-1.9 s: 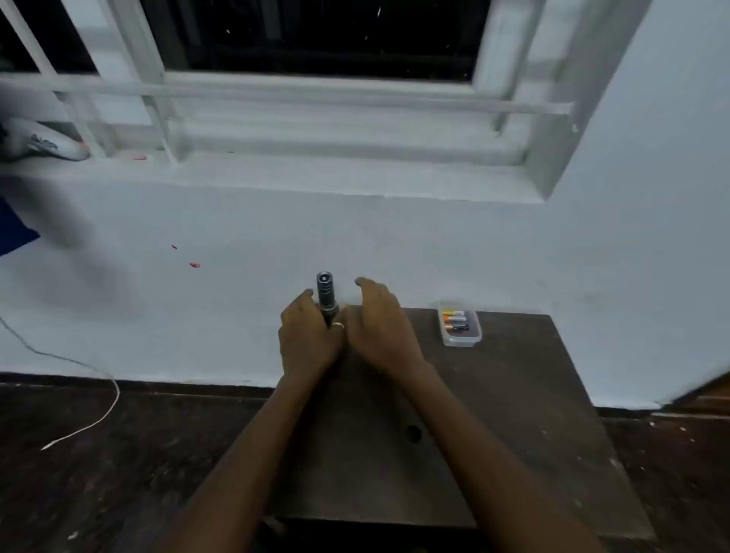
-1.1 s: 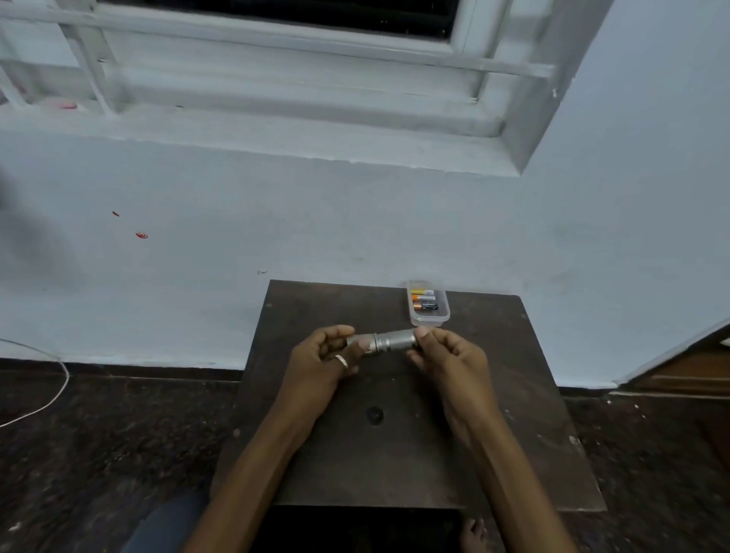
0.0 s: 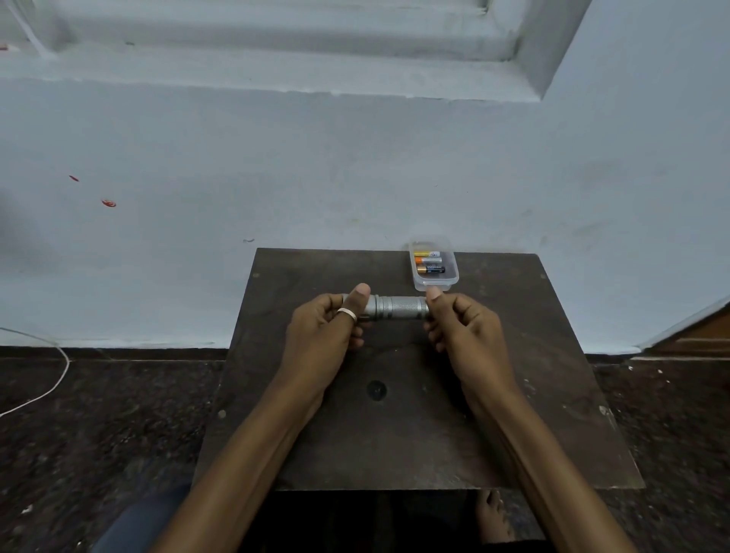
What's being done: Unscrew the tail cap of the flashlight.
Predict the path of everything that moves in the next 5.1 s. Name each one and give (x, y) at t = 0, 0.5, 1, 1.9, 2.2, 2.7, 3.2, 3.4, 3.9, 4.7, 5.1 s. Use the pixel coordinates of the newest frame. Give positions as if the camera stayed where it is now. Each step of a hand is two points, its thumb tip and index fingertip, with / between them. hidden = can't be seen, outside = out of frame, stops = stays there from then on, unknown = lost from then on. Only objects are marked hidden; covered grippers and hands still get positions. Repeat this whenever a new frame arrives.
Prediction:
left hand: (362, 282)/(368, 300) (357, 279)/(368, 300) (366, 285)/(376, 302) (353, 285)/(365, 301) (350, 284)/(362, 300) (352, 283)/(363, 300) (351, 282)/(364, 300) (348, 283)/(362, 300) (352, 283)/(366, 301) (344, 284)/(359, 302) (346, 285)/(362, 302)
right hand: (435, 288)/(424, 319) (427, 303)/(422, 285) (452, 276)/(443, 332) (431, 288)/(419, 317) (422, 312)/(418, 298) (427, 296)/(417, 313) (430, 290)/(416, 307) (426, 302)/(417, 299) (432, 293)/(417, 312) (422, 314)/(415, 290) (422, 304)/(413, 295)

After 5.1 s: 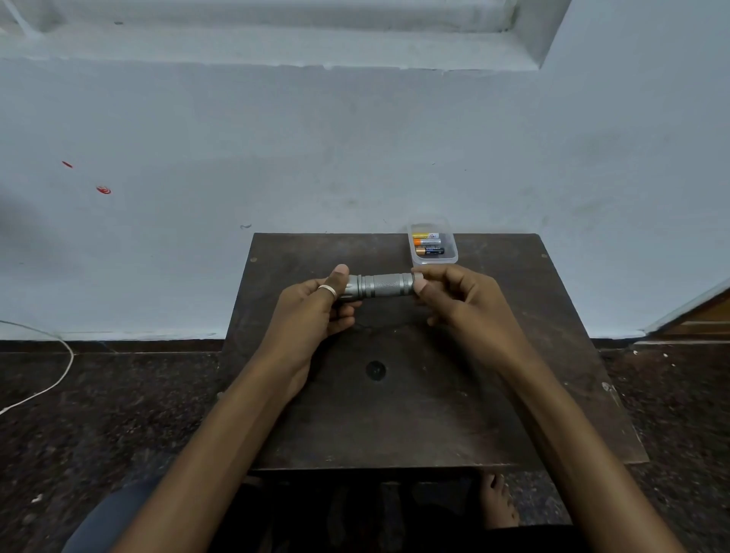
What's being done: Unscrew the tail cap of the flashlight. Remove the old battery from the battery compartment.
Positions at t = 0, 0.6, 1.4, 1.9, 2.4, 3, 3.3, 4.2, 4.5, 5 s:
silver flashlight body: (374, 286) (372, 286) (371, 286) (364, 281) (363, 279) (381, 262) (381, 260) (363, 275) (340, 281) (334, 278)
silver flashlight tail cap: (416, 283) (415, 282) (416, 282) (434, 295) (427, 312) stops
left hand: (343, 264)/(359, 282) (339, 264)/(355, 280) (340, 264)/(356, 281) (333, 262)/(348, 279) (332, 261)/(347, 278) (357, 251)/(354, 230) (360, 258)/(352, 219) (365, 301)/(354, 276) (356, 306)/(332, 286) (383, 281)/(326, 224)
right hand: (420, 282)/(411, 274) (420, 290)/(414, 270) (417, 297)/(412, 269) (430, 308)/(426, 275) (424, 328)/(422, 299) (426, 273)/(408, 270) (430, 276)/(408, 265) (459, 245)/(454, 231) (456, 250)/(453, 233) (453, 253)/(449, 237)

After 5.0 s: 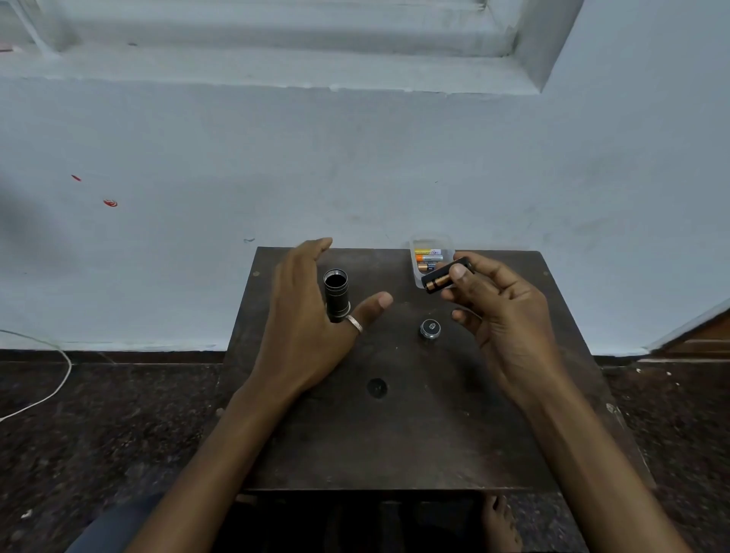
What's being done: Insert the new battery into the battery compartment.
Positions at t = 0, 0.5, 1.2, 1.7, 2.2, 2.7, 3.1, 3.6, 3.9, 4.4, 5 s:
black battery holder: (446, 276) (441, 285) (420, 289) (418, 301) (417, 302) (419, 306) (419, 312) (412, 311) (417, 318) (424, 331) (435, 338)
copper-colored battery: (443, 282) (437, 289) (422, 291) (423, 304) (421, 304) (426, 306) (425, 311) (416, 310) (425, 294) (414, 307) (430, 300)
left hand: (386, 298)/(329, 240) (436, 306)/(440, 272) (410, 297)/(422, 295) (414, 301)/(419, 302) (412, 301)/(419, 304) (417, 309)/(419, 313) (419, 309)/(421, 315) (409, 307)/(416, 311) (412, 307)/(423, 310) (423, 326)/(429, 326) (437, 331)/(448, 318)
right hand: (455, 270)/(451, 255) (450, 277)/(449, 264) (422, 308)/(429, 275) (411, 329)/(429, 286) (422, 323)/(426, 288) (417, 331)/(423, 297) (424, 333)/(426, 299) (418, 329)/(412, 292) (433, 301)/(423, 285) (426, 310)/(417, 303) (437, 301)/(439, 289)

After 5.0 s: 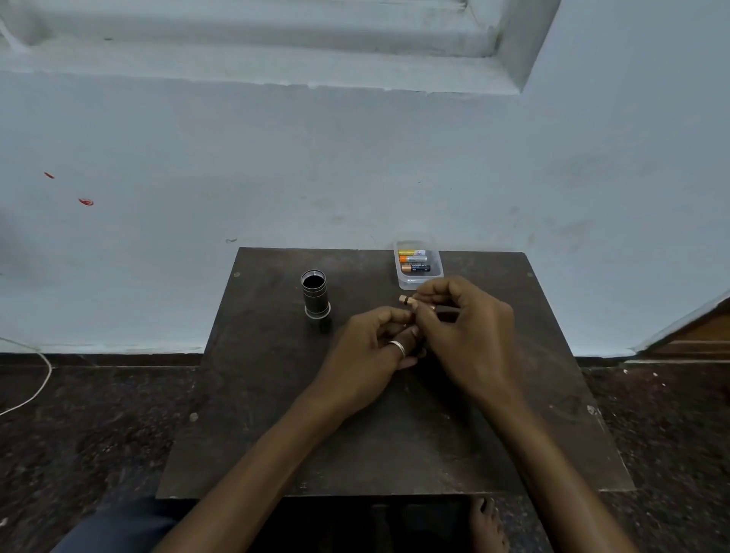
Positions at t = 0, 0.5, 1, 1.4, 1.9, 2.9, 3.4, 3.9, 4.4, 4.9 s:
black battery holder: (415, 340) (392, 321) (387, 310) (389, 310) (391, 313) (393, 317) (395, 314) (397, 322) (386, 309) (383, 309)
copper-colored battery: (409, 301) (435, 324) hidden hidden hidden (404, 332) stops
copper-colored battery: hidden hidden (393, 308) (391, 307) (395, 314) (397, 318) (398, 315) (411, 297) (411, 316) (410, 335)
red battery: hidden hidden hidden hidden hidden hidden hidden (400, 320) (390, 311) (388, 310)
left hand: (418, 333)/(429, 320) (383, 314)/(392, 307) (373, 307)/(400, 305) (381, 299)/(406, 308) (388, 306)/(409, 313) (391, 311)/(413, 327) (387, 306)/(408, 320) (394, 306)/(413, 329) (382, 300)/(403, 312) (379, 299)/(399, 310)
right hand: (418, 303)/(420, 290) (442, 325)/(441, 318) (389, 331)/(400, 294) (389, 334)/(399, 290) (390, 337)/(404, 294) (399, 337)/(405, 313) (396, 328)/(390, 299) (431, 281)/(416, 295) (449, 297)/(464, 324) (433, 311)/(433, 313)

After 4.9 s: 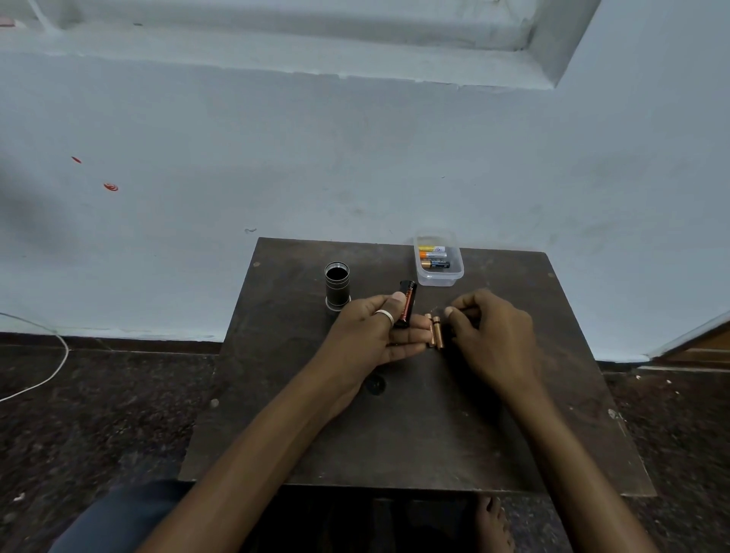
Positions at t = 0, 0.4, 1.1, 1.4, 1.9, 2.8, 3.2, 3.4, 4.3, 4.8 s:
red battery: (409, 304) (406, 303) (412, 301) (414, 300) (412, 301) (436, 317) (447, 325) stops
black and copper battery: (436, 265) (436, 265) (436, 265) (436, 265) (436, 265) (436, 265) (436, 265) (436, 265) (446, 261) (417, 298)
left hand: (401, 293)/(420, 305) (395, 289)/(422, 307) (402, 290)/(428, 309) (404, 290)/(430, 309) (400, 292)/(423, 311) (394, 290)/(419, 303) (395, 288)/(418, 302) (395, 286)/(418, 298) (400, 286)/(424, 298) (405, 289)/(434, 299)
right hand: (453, 307)/(452, 310) (425, 298)/(430, 286) (403, 326)/(424, 276) (404, 326)/(421, 281) (402, 326)/(424, 286) (451, 311)/(463, 297) (469, 281)/(466, 275) (448, 244)/(438, 239) (455, 245)/(459, 238) (425, 287)/(428, 272)

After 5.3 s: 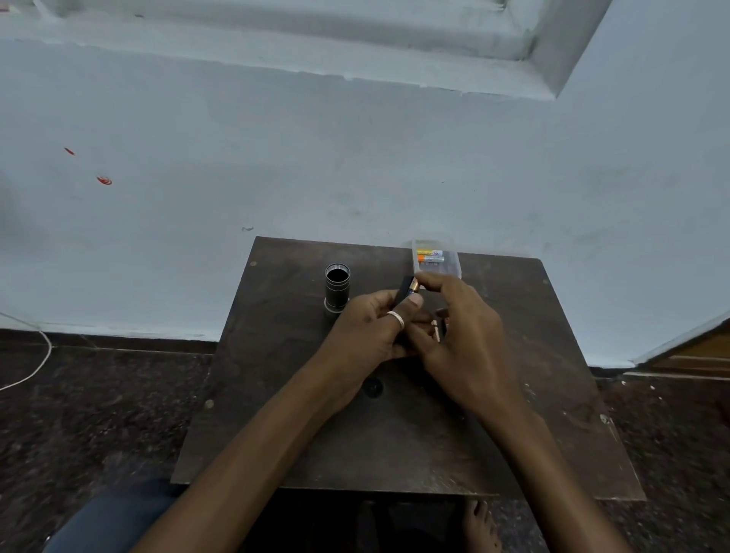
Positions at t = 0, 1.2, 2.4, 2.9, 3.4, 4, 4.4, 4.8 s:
silver and orange battery: (430, 259) (430, 259) hidden (425, 272) (409, 291) (413, 290) (415, 285) (408, 289)
left hand: (419, 297)/(430, 300) (399, 291)/(419, 296) (403, 291)/(420, 291) (401, 290)/(420, 293) (399, 288)/(423, 294) (414, 297)/(421, 297) (414, 293)/(433, 297) (410, 298)/(425, 289)
right hand: (411, 322)/(417, 275) (405, 323)/(414, 268) (434, 260)/(431, 256) (434, 270)/(441, 262) (413, 311)/(416, 306) (410, 318)/(423, 264) (406, 321)/(424, 260) (407, 328)/(419, 267)

